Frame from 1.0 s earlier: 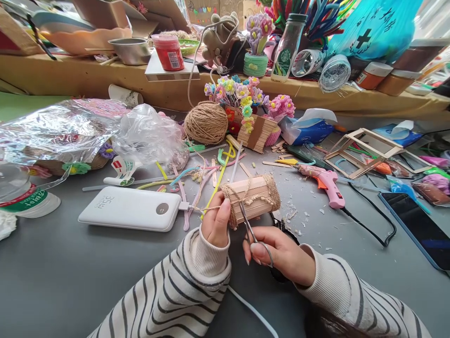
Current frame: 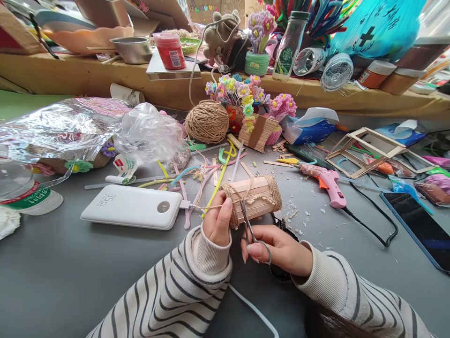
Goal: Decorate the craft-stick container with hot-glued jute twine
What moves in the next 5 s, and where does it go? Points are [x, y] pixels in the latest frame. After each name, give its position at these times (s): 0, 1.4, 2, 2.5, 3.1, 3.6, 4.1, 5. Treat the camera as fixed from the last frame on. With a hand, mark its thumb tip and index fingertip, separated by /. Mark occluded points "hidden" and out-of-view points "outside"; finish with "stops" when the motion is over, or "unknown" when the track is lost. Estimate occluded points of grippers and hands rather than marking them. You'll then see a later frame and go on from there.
left hand: [230, 197]/[240, 191] [231, 200]/[241, 191] [230, 199]/[239, 192] [230, 198]/[239, 192] [242, 198]/[242, 194] [242, 198]/[242, 195] [238, 198]/[240, 196] [242, 199]/[242, 195]
right hand: [248, 249]/[248, 261] [253, 244]/[240, 266] [255, 240]/[242, 268] [253, 243]/[245, 265] [249, 244]/[243, 262] [254, 245]/[246, 259] [249, 242]/[250, 261] [248, 246]/[249, 259]

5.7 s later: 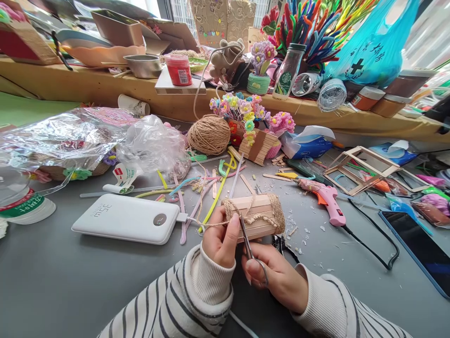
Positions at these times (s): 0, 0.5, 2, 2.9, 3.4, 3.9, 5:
small silver scissors: [247, 248] [248, 248] [249, 248] [247, 247] [250, 250] [249, 249] [303, 210]
left hand: [239, 215]/[242, 212] [240, 215]/[242, 210] [239, 217]/[243, 212] [237, 215]/[240, 210] [239, 217]/[243, 211] [239, 215]/[241, 209] [223, 204]/[237, 207]
right hand: [247, 263]/[250, 280] [247, 262]/[250, 280] [247, 266]/[254, 279] [243, 267]/[254, 282] [247, 266]/[257, 279] [251, 271]/[249, 282] [307, 217]/[307, 210]

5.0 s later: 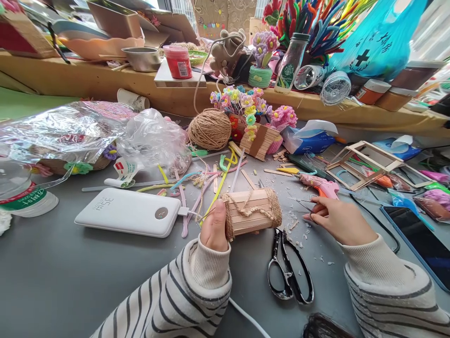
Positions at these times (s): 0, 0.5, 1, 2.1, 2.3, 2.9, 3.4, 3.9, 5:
craft-stick container with jute twine: [252, 211] [252, 211] [246, 213] [245, 213] [245, 214] [246, 212] [254, 228] [268, 257] [257, 213]
small silver scissors: [304, 205] [297, 211] stops
left hand: [224, 198]/[238, 200] [243, 206]/[240, 203] [244, 207]/[240, 201] [243, 208]/[241, 203] [244, 209]/[240, 201] [241, 207]/[239, 200] [234, 195]/[242, 209] [266, 195]/[270, 224] [262, 207]/[259, 181]
right hand: [308, 212]/[308, 205] [304, 210]/[305, 206] [251, 211]/[245, 212] [251, 212]/[244, 214] [251, 212]/[244, 213] [249, 240]/[242, 211] [266, 260]/[262, 185] [278, 289]/[268, 195] [258, 237]/[277, 176]

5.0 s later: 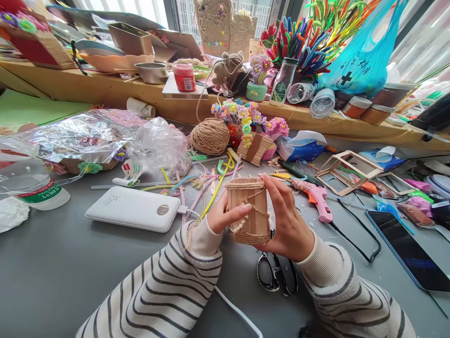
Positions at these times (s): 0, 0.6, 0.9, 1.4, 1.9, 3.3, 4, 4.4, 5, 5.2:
craft-stick container with jute twine: [248, 210] [248, 209] [250, 211] [250, 212] [250, 212] [250, 212] [247, 207] [242, 201] [237, 198] [233, 193]
left hand: [252, 205]/[252, 184] [257, 205]/[243, 188] [259, 209]/[242, 189] [260, 209]/[243, 188] [259, 208]/[243, 189] [260, 210]/[243, 190] [260, 210]/[237, 186] [255, 212]/[224, 179] [248, 198]/[224, 181] [237, 187]/[221, 182]
right hand: [249, 233]/[264, 178] [270, 206]/[265, 193] [268, 206]/[263, 198] [270, 207]/[260, 198] [272, 204]/[264, 198] [270, 204]/[266, 201] [271, 204]/[269, 199] [269, 205]/[262, 200] [277, 189]/[272, 187] [279, 187]/[273, 186]

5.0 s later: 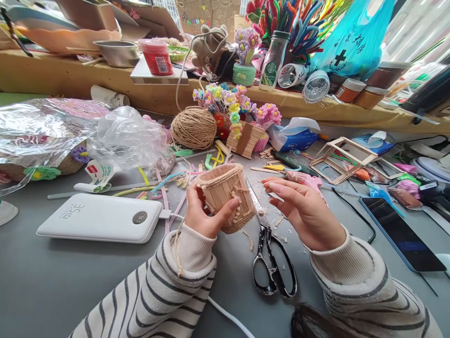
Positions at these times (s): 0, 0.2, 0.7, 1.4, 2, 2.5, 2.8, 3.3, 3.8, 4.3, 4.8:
craft-stick container with jute twine: [226, 197] [221, 192] [218, 191] [218, 191] [218, 192] [219, 192] [219, 192] [219, 191] [220, 192] [220, 193] [231, 200]
left hand: [238, 197]/[211, 179] [225, 186]/[207, 180] [220, 183]/[208, 176] [219, 184]/[207, 178] [219, 185]/[207, 177] [219, 185]/[207, 177] [220, 185]/[207, 178] [221, 185]/[209, 177] [223, 186]/[208, 181] [225, 187]/[209, 180] [233, 192]/[221, 181]

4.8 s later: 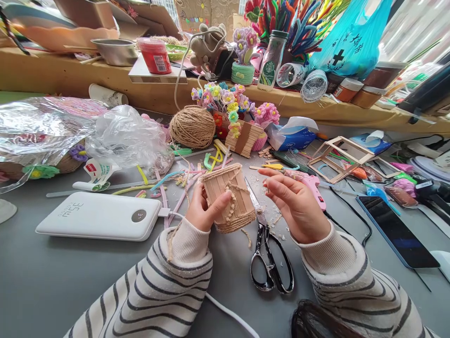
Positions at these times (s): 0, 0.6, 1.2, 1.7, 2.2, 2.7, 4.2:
craft-stick container with jute twine: [229, 198] [236, 208] [235, 207] [237, 207] [235, 208] [223, 197] [220, 190]
left hand: [231, 190]/[219, 180] [236, 196]/[231, 182] [233, 194]/[231, 178] [229, 195]/[233, 176] [227, 197]/[232, 176] [234, 199]/[208, 174] [243, 213]/[196, 178]
right hand: [266, 182]/[264, 187] [242, 185]/[239, 184] [248, 184]/[248, 185] [249, 183]/[249, 181] [256, 183]/[256, 181] [254, 191]/[249, 187] [246, 196]/[245, 193]

